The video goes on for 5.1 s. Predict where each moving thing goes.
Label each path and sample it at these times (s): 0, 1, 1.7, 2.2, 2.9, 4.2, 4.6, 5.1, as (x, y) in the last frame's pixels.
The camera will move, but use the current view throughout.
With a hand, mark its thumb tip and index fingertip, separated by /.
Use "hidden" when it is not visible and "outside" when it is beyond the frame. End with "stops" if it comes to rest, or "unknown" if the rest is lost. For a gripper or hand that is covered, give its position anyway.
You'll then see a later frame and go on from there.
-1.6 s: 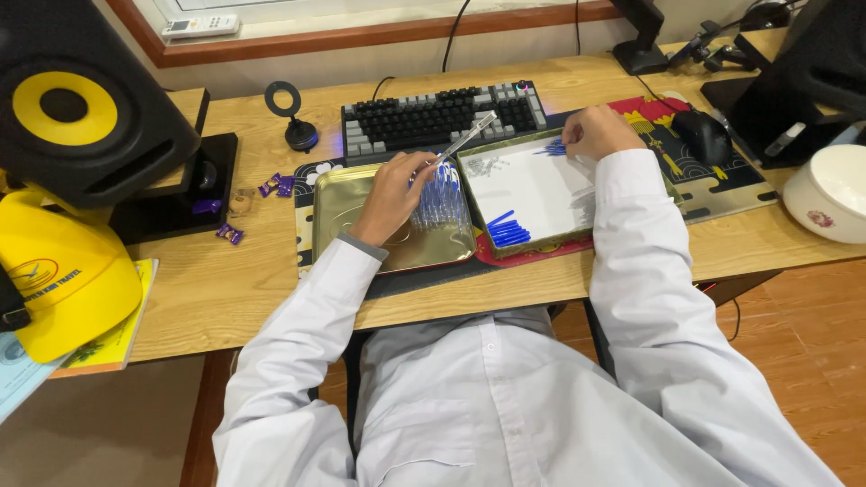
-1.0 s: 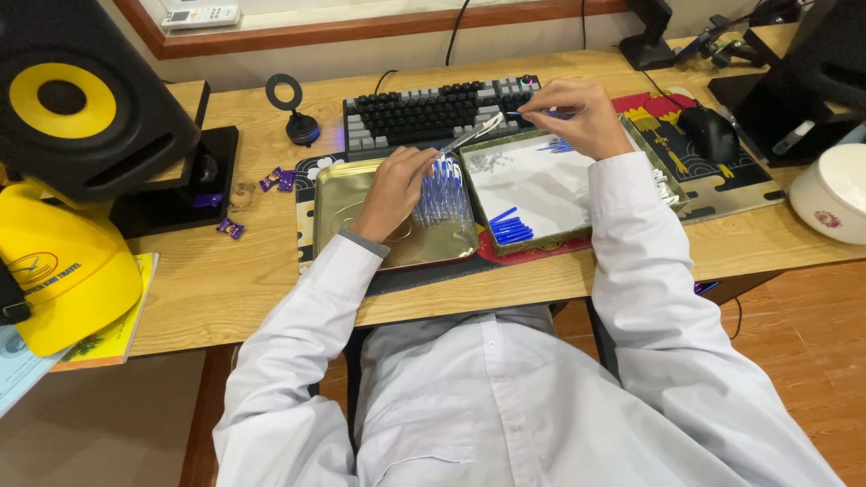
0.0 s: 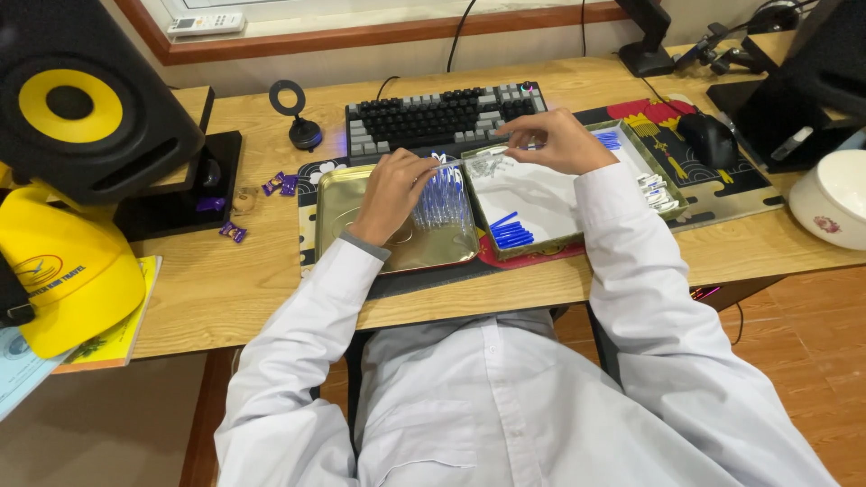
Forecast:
blue pen plunger: hidden hidden hidden (501, 219) (524, 118) (521, 125) (519, 138) (508, 141)
right hand: (507, 155)/(498, 136) (498, 219)/(490, 212) (503, 228)/(495, 221) (505, 223)/(494, 222) (516, 120)/(509, 112) (513, 129)/(508, 120) (508, 148)/(496, 133) (528, 130)/(477, 143)

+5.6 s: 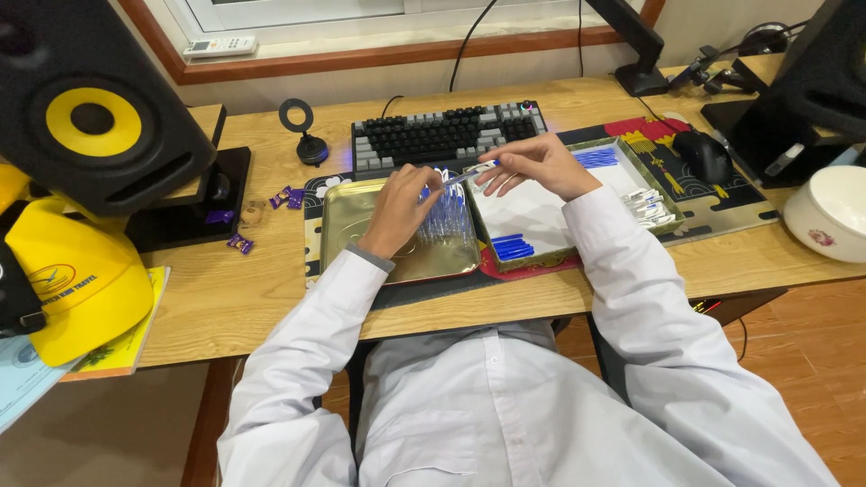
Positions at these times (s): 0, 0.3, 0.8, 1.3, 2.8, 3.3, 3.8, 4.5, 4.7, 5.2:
clear pen barrel with white clip: (463, 176) (464, 175) (464, 179) (467, 176) (474, 164) (430, 184) stops
blue pen plunger: (492, 164) (494, 163) (496, 162) (497, 161) (494, 143) (431, 164) hidden hidden hidden hidden
left hand: (438, 195)/(440, 188) (442, 195)/(443, 188) (445, 192)/(450, 183) (447, 193)/(453, 184) (452, 202)/(457, 172) (441, 213)/(439, 169) (441, 195)/(443, 174) (443, 183)/(445, 172) (442, 182)/(446, 171) (451, 196)/(449, 184)
right hand: (500, 160)/(480, 160) (498, 159)/(487, 157) (497, 167)/(467, 171) (482, 180)/(467, 163) (479, 170)/(480, 182) (528, 146)/(544, 175) (583, 180)/(587, 175) (577, 199)/(582, 191) (574, 186)/(577, 181) (577, 204)/(576, 191)

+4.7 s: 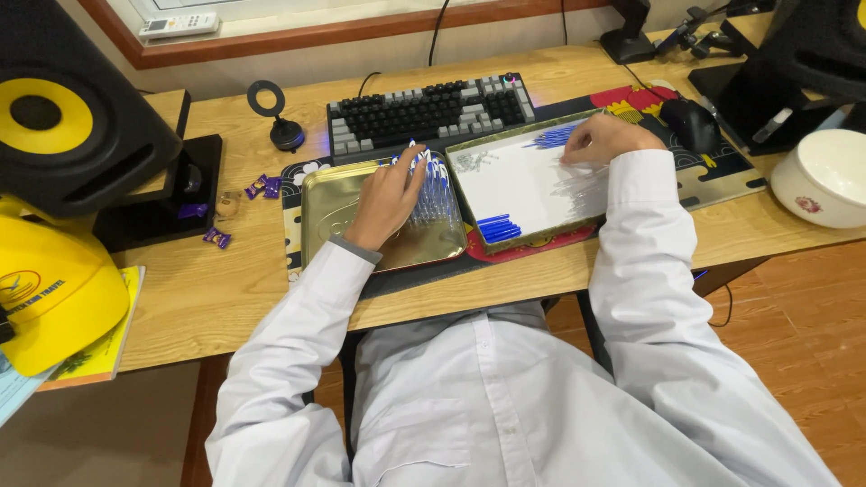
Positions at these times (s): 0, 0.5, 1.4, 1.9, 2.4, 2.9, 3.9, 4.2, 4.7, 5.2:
clear pen barrel with white clip: hidden hidden (500, 143) (435, 158) (453, 140) (463, 148) (450, 136) (448, 137) (452, 141) (454, 141)
left hand: (422, 163)/(426, 152) (431, 178)/(430, 165) (428, 171)/(436, 153) (431, 173)/(435, 163) (423, 162)/(429, 142) (425, 167)/(435, 149) (414, 165)/(425, 143) (413, 167)/(422, 144) (415, 169)/(426, 151) (421, 166)/(428, 162)
right hand: (560, 161)/(563, 155) (563, 180)/(561, 166) (496, 147)/(492, 140) (427, 168)/(431, 160) (498, 157)/(498, 146) (497, 161)/(498, 153) (490, 118)/(493, 112) (488, 124)/(490, 118) (489, 129)/(491, 125) (485, 136)/(480, 117)

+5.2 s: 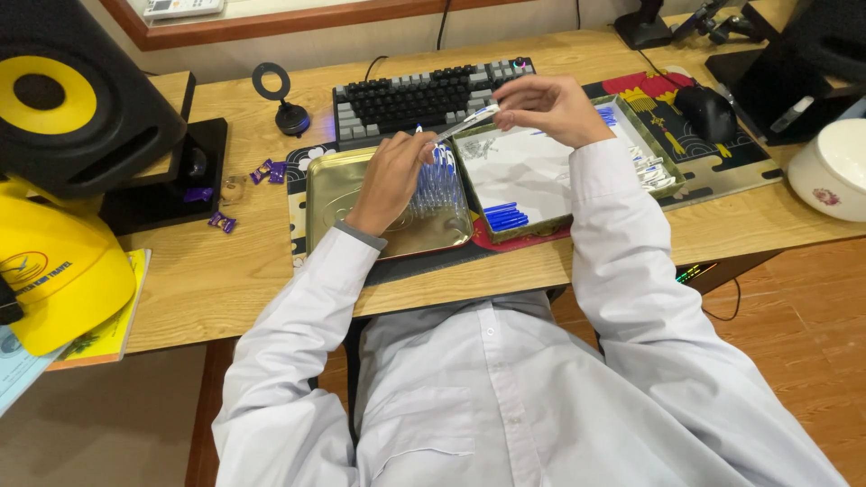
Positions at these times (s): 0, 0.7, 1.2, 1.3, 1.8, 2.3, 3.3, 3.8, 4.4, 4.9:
clear pen barrel with white clip: (464, 124) (448, 105) (453, 112) (455, 119) (455, 120) (457, 124) (456, 119) (456, 121) stops
thin blue ink refill: hidden hidden (556, 91) (545, 88) (529, 100) (514, 107) (451, 125) hidden hidden hidden
right hand: (497, 120)/(492, 100) (573, 134)/(570, 133) (560, 105)/(560, 97) (552, 89)/(553, 89) (526, 99)/(527, 101) (521, 103)/(522, 102) (510, 128)/(494, 139) (502, 214)/(495, 207) (512, 110)/(509, 105) (514, 104)/(513, 99)

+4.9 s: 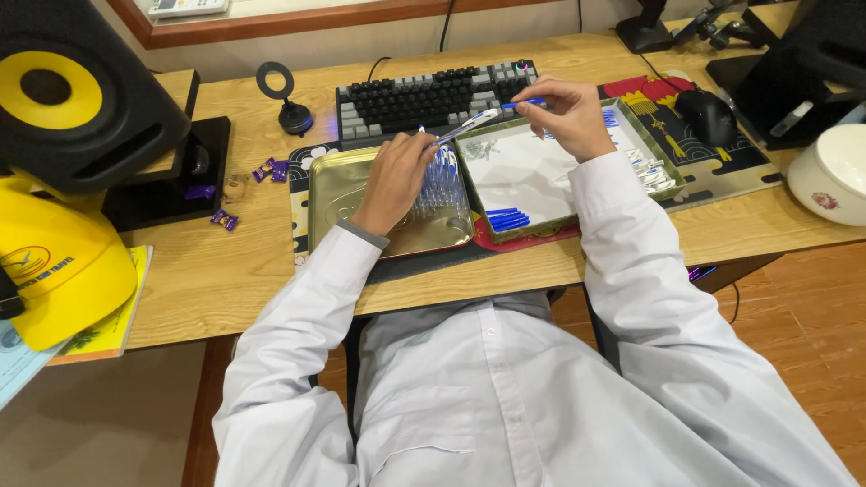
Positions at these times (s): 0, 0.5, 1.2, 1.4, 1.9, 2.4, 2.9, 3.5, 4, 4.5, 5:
clear pen barrel with white clip: (461, 129) (465, 132) (464, 143) (465, 147) (479, 143) (470, 146) (479, 141) (414, 152) (419, 152) stops
blue pen plunger: (524, 103) (519, 114) (514, 126) (497, 139) (517, 132) (498, 138) (519, 121) (413, 132) hidden hidden hidden
left hand: (435, 151)/(438, 149) (436, 152)/(436, 147) (440, 156)/(444, 151) (441, 158)/(445, 153) (448, 161)/(453, 154) (446, 158)/(452, 150) (454, 164)/(458, 157) (432, 185)/(414, 143) (442, 174)/(423, 142) (435, 168)/(429, 143) (425, 170)/(430, 143)
right hand: (516, 107)/(515, 101) (512, 112)/(511, 118) (531, 108)/(479, 128) (499, 132)/(480, 137) (477, 147)/(467, 142) (501, 127)/(469, 137) (480, 139)/(472, 135) (505, 139)/(495, 145) (558, 125)/(548, 122) (583, 181)/(581, 165) (584, 177)/(576, 163)

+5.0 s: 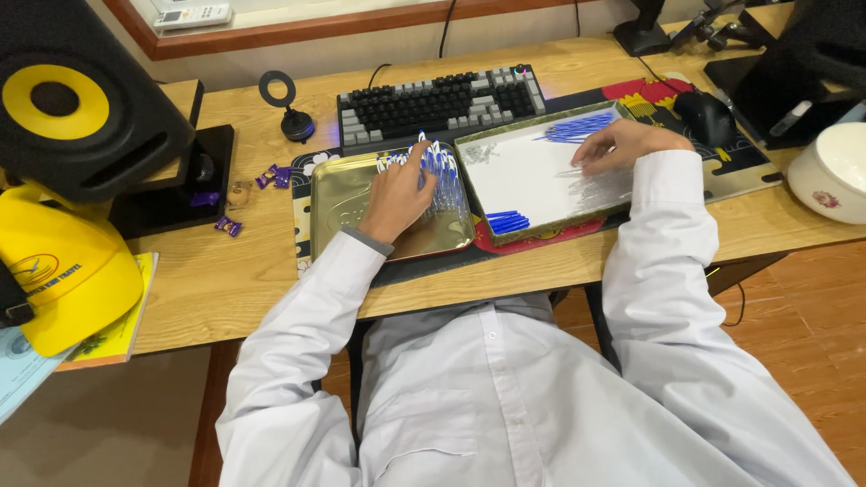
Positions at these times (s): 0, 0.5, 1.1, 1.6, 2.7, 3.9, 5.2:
clear pen barrel with white clip: (590, 162) (568, 126) (454, 137) (460, 129) (465, 132) (468, 139) (463, 132)
left hand: (425, 173)/(429, 147) (425, 164)/(432, 144) (431, 159)/(441, 151) (431, 155)/(433, 146) (432, 156)/(438, 151) (435, 160)/(441, 156) (442, 160)/(444, 147)
right hand: (583, 179)/(575, 164) (557, 135)/(553, 132) (460, 93)/(459, 135) (478, 151)/(480, 150) (485, 156)/(493, 153) (484, 153)/(503, 157) (461, 165)/(460, 168)

